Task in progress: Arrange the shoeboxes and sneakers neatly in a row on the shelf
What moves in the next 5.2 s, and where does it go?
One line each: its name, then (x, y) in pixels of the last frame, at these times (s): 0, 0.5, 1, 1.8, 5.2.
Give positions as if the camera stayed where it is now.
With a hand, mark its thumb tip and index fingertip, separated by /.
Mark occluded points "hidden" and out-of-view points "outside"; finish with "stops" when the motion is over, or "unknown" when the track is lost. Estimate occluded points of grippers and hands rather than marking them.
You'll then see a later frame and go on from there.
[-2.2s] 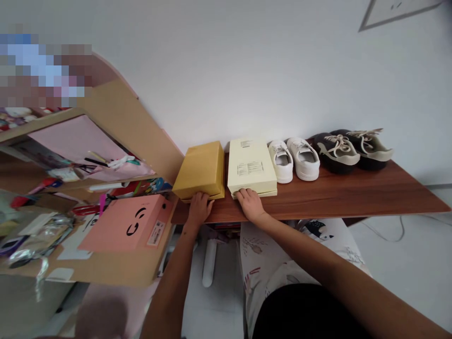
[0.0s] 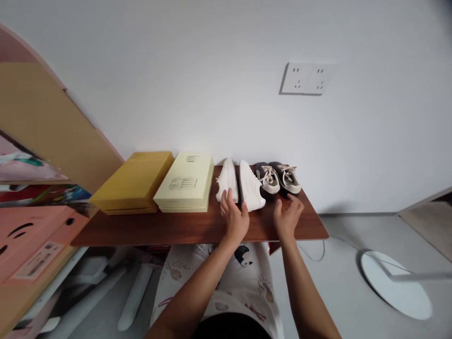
mustard yellow shoebox: (133, 182) (133, 182) (133, 182) (133, 182) (116, 180)
black sneaker with cream stripe: (267, 179) (269, 176) (276, 180) stops
black sneaker with cream stripe: (286, 178) (297, 174) (296, 175) (293, 175) (286, 178)
left hand: (244, 204)/(232, 189) (282, 185)/(280, 182) (276, 193)/(273, 190) (200, 257)/(208, 257) unknown
right hand: (279, 200)/(288, 194) (303, 187)/(308, 189) (306, 188)/(307, 185) (309, 189)/(314, 188) (91, 187)/(128, 180)

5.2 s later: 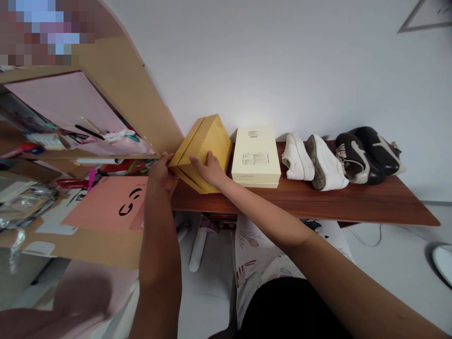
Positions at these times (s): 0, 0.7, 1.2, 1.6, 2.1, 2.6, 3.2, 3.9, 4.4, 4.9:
right hand: (190, 157)/(207, 153) (210, 158)/(220, 146) (207, 163)/(214, 160) (209, 166)/(216, 168) (216, 167)/(221, 170) (256, 175)/(256, 163) (274, 166)/(271, 163) (278, 173)/(275, 167) (272, 154)/(272, 144) (278, 157)/(277, 146)

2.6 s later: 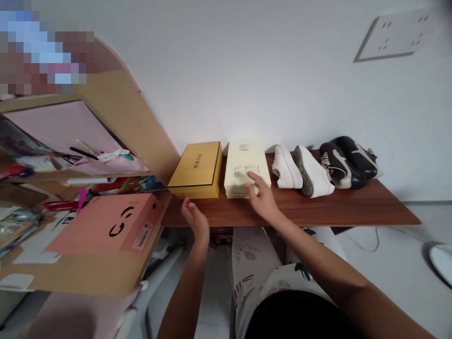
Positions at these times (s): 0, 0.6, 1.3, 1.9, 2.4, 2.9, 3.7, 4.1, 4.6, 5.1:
left hand: (189, 205)/(188, 200) (226, 193)/(228, 188) (232, 184)/(234, 173) (250, 182)/(250, 170) (233, 184)/(236, 179) (233, 186)/(235, 184) (227, 180)/(225, 177) (233, 192)/(223, 185) (292, 186)/(275, 175) (299, 181)/(285, 172)
right hand: (247, 187)/(246, 176) (265, 177)/(263, 174) (269, 183)/(266, 178) (261, 166)/(261, 157) (266, 168)/(265, 159) (280, 173)/(274, 166) (269, 181)/(261, 180) (279, 184)/(275, 179) (324, 190)/(330, 183) (316, 187)/(318, 180)

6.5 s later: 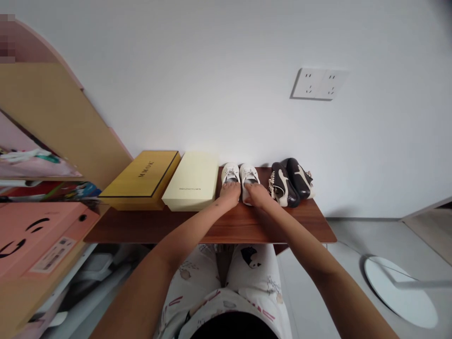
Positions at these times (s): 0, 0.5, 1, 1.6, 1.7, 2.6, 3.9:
mustard yellow shoebox: (141, 179) (141, 179) (141, 179) (141, 179) (141, 179) (141, 179) (133, 176)
cream shoebox: (192, 181) (192, 181) (192, 181) (192, 181) (192, 181) (192, 181) (202, 177)
right hand: (247, 201)/(247, 192) (298, 188)/(303, 183) (298, 190)/(303, 189) (301, 200)/(304, 193) (299, 201)/(301, 192) (287, 215)/(286, 211) (178, 199)/(178, 191)

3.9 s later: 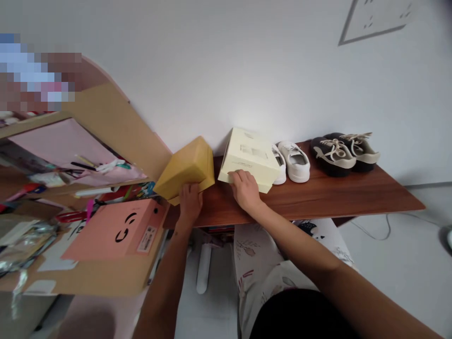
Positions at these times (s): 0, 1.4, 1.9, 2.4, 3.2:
mustard yellow shoebox: (186, 169) (197, 170) stops
cream shoebox: (249, 159) (242, 166) stops
white sneaker: (279, 165) (279, 165) (279, 165) (284, 155) (283, 160)
white sneaker: (294, 161) (294, 161) (295, 158) (309, 160) (310, 161)
left hand: (200, 194)/(198, 190) (209, 199)/(207, 200) (261, 190)/(258, 179) (284, 162)/(282, 162) (359, 179)/(358, 161)
right hand: (232, 183)/(229, 177) (236, 198)/(232, 198) (292, 174)/(297, 166) (320, 167)/(323, 169) (364, 163)/(379, 154)

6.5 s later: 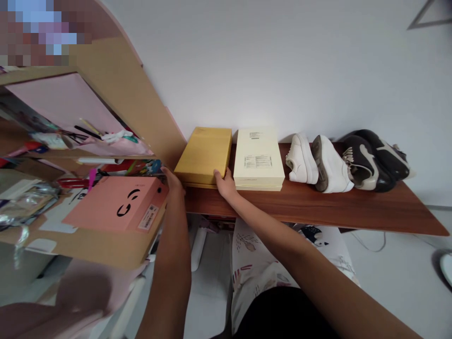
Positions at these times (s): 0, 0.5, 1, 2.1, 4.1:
mustard yellow shoebox: (205, 157) (195, 153) (200, 153) (200, 161) (204, 157)
left hand: (160, 167)/(178, 164) (151, 163)/(162, 163) (164, 166)/(179, 164) (171, 172)/(172, 173) (235, 180)/(238, 175)
right hand: (216, 171)/(226, 168) (212, 174)/(217, 167) (195, 160)/(210, 152) (210, 170)/(221, 170) unknown

